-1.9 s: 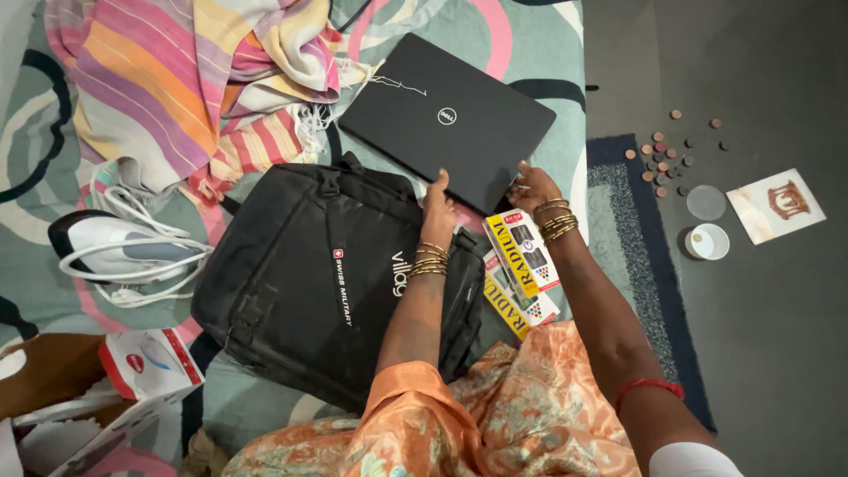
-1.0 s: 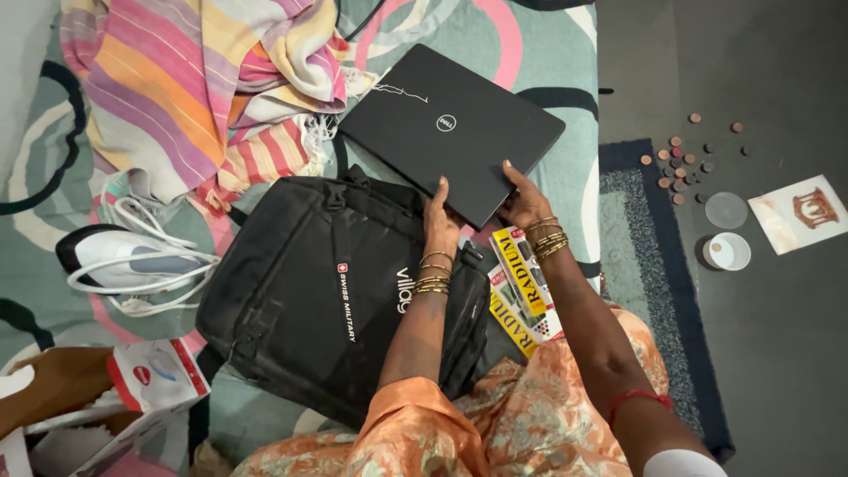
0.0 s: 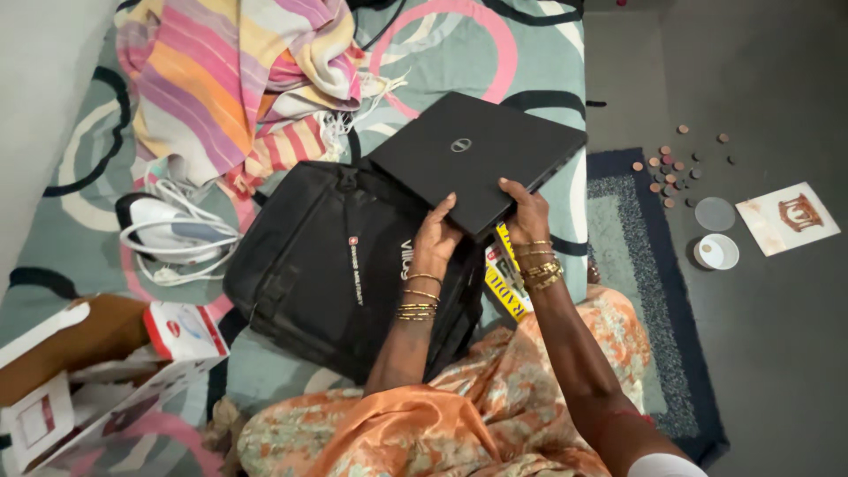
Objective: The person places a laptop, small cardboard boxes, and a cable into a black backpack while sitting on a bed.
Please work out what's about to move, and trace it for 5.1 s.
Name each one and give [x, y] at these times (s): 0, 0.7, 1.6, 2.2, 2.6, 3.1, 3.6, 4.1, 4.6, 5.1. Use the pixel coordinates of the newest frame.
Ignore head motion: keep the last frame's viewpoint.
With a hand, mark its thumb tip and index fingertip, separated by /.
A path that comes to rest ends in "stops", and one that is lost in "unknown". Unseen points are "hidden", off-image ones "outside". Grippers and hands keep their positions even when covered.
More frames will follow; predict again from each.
black Dell laptop: [474, 156] [464, 276] [427, 332] [453, 333] [560, 346] [617, 384] [621, 408] [441, 362] [387, 323] [390, 313]
black backpack: [351, 268] [351, 268] [351, 268] [351, 268] [351, 268] [334, 283] [331, 291] [298, 270] [312, 267] [322, 266]
left hand: [452, 198]/[455, 189] [463, 352]/[455, 319] [433, 398]/[426, 374] [408, 426]/[396, 398] [421, 401]/[411, 352] [400, 404]/[420, 372] [332, 392]/[349, 364] [292, 339]/[294, 321] [283, 371]/[289, 345] [312, 380]/[317, 355]
right hand: [505, 182]/[507, 176] [524, 326]/[522, 314] [494, 359]/[479, 351] [524, 370]/[526, 366] [632, 420]/[629, 400] [701, 476]/[698, 457] outside [517, 397]/[518, 393] [422, 343]/[411, 325] [382, 317]/[379, 310]

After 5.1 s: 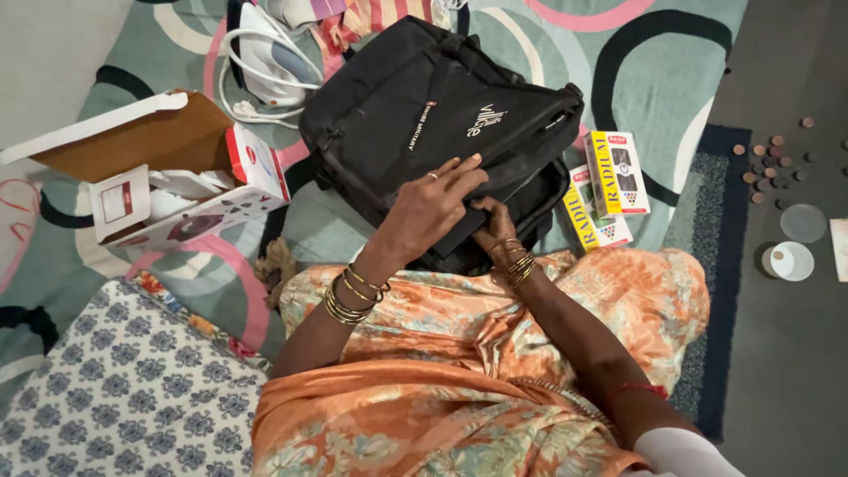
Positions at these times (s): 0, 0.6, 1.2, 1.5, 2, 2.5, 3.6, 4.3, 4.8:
black Dell laptop: [488, 201] [479, 203] [478, 210] [470, 214] hidden hidden hidden hidden hidden
black backpack: [437, 135] [443, 162] [441, 170] [435, 172] [436, 171] [433, 157] [414, 157] [417, 140] [419, 141]
left hand: [459, 203]/[480, 174] [451, 199]/[471, 164] [457, 204]/[477, 175] [458, 207]/[478, 179] [478, 223]/[493, 200] [491, 249]/[500, 223] [369, 201]/[354, 192] [380, 174]/[359, 158] [331, 160]/[328, 161]
right hand: [479, 202]/[476, 197] [463, 209]/[462, 204] [478, 204]/[481, 214] [490, 191]/[495, 204] [500, 219]/[492, 217] [538, 193]/[539, 198] [510, 206]/[546, 157] [505, 203]/[551, 157] [503, 205]/[543, 156]

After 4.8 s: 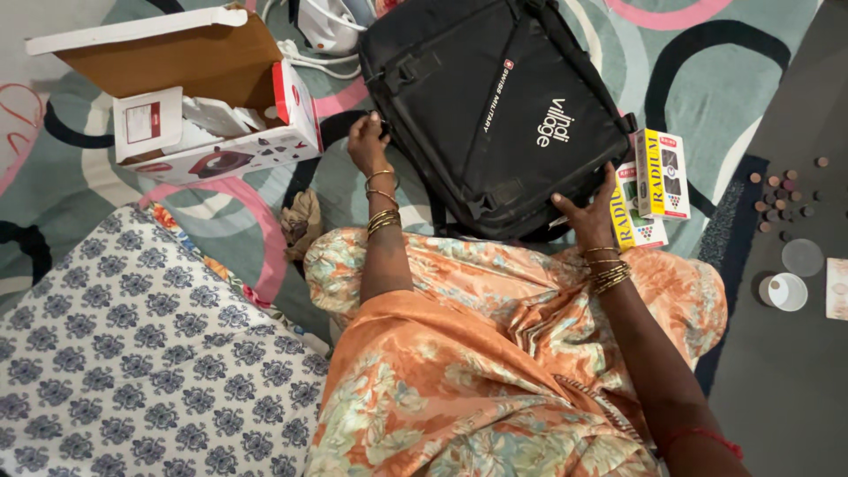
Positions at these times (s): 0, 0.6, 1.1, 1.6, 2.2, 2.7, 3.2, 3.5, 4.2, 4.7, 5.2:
left hand: [373, 118]/[369, 118] [385, 132]/[381, 125] [383, 141]/[389, 143] [433, 211]/[433, 211] [460, 232]/[455, 234] [451, 229]/[458, 217] [471, 236]/[494, 214] [480, 229]/[485, 212] [530, 222]/[549, 206] [552, 221]/[568, 212] [558, 214]/[575, 200]
right hand: [552, 198]/[607, 155] [536, 211]/[599, 164] [498, 226]/[481, 189] [498, 218]/[483, 185] [473, 256]/[477, 240] [462, 237]/[465, 243] [489, 255]/[495, 260] [530, 261]/[540, 261] [550, 265]/[553, 263] stops

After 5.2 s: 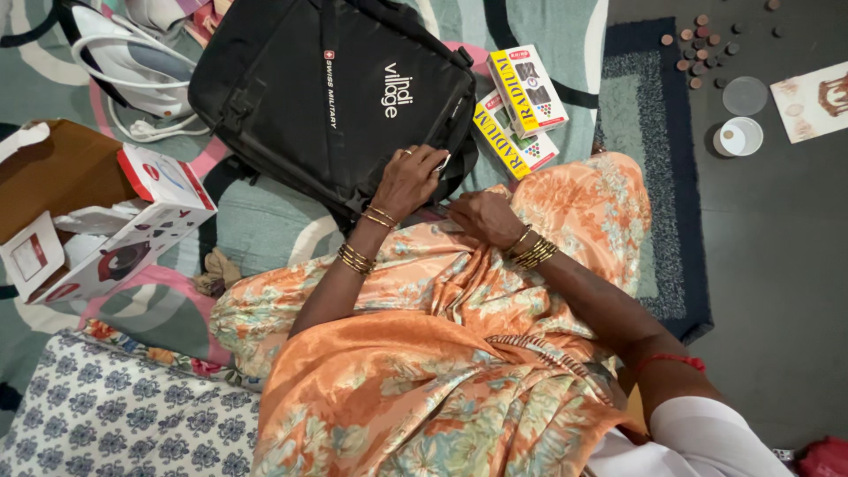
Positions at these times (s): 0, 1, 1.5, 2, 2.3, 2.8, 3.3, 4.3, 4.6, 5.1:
left hand: [437, 173]/[445, 154] [442, 158]/[447, 156] [437, 154]/[439, 145] [441, 164]/[452, 150] [432, 164]/[441, 149] [423, 161]/[427, 141] [411, 158]/[413, 138] [431, 159]/[434, 142] [423, 157]/[428, 147] [433, 172]/[432, 152]
right hand: [451, 218]/[454, 213] [450, 225]/[451, 213] [433, 220]/[430, 205] [431, 216]/[433, 211] [434, 217]/[437, 210] [447, 175]/[459, 160] [442, 159]/[447, 162] [447, 145]/[453, 121] [449, 167]/[456, 159] [425, 212]/[433, 203]

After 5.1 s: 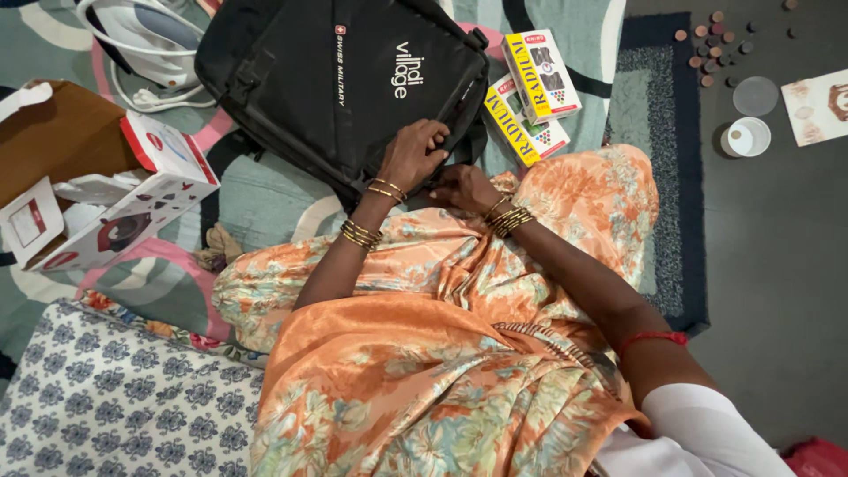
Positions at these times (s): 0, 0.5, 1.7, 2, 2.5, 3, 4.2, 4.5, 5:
black backpack: [342, 80] [343, 78] [347, 83] [346, 79] [354, 68] [351, 63] [362, 46] [356, 43] [353, 48]
left hand: [444, 154]/[444, 134] [427, 197]/[424, 164] [386, 222]/[388, 211] [437, 186]/[429, 159] [479, 85]/[475, 72] [465, 102]/[461, 73] [486, 95]/[490, 65] [485, 94]/[489, 62] [509, 88]/[494, 59]
right hand: [433, 196]/[441, 188] [446, 196]/[452, 188] [485, 179]/[488, 170] [482, 177]/[485, 167] [484, 169]/[486, 161] [491, 157]/[491, 148] outside outside outside

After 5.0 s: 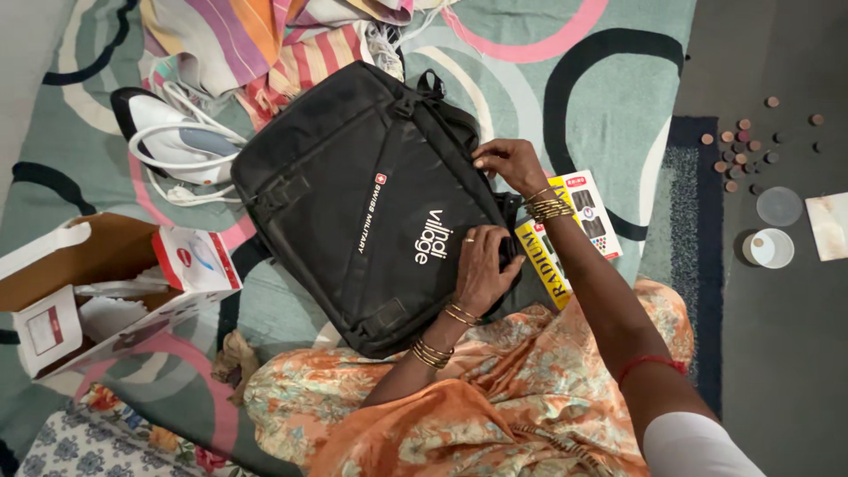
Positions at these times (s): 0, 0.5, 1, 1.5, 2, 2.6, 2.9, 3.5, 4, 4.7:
black backpack: [374, 209] [367, 205] [368, 196] [371, 204] [361, 206] [357, 229] [363, 229] [368, 221] [366, 219] [354, 223]
left hand: [522, 259]/[507, 235] [512, 253]/[502, 236] [512, 247]/[505, 230] [513, 244]/[506, 230] [478, 275]/[470, 231] [338, 287]/[306, 272] [337, 281]/[287, 275] [330, 272]/[295, 275] [337, 277]/[301, 275] [407, 331]/[400, 299]
right hand: [477, 161]/[473, 154] [448, 138]/[449, 127] [437, 104]/[440, 94] [430, 97]/[434, 89] [476, 170]/[469, 159] [494, 237]/[490, 218] [486, 275]/[486, 257] [473, 264]/[487, 243] [482, 264]/[484, 251] [474, 274]/[493, 241]

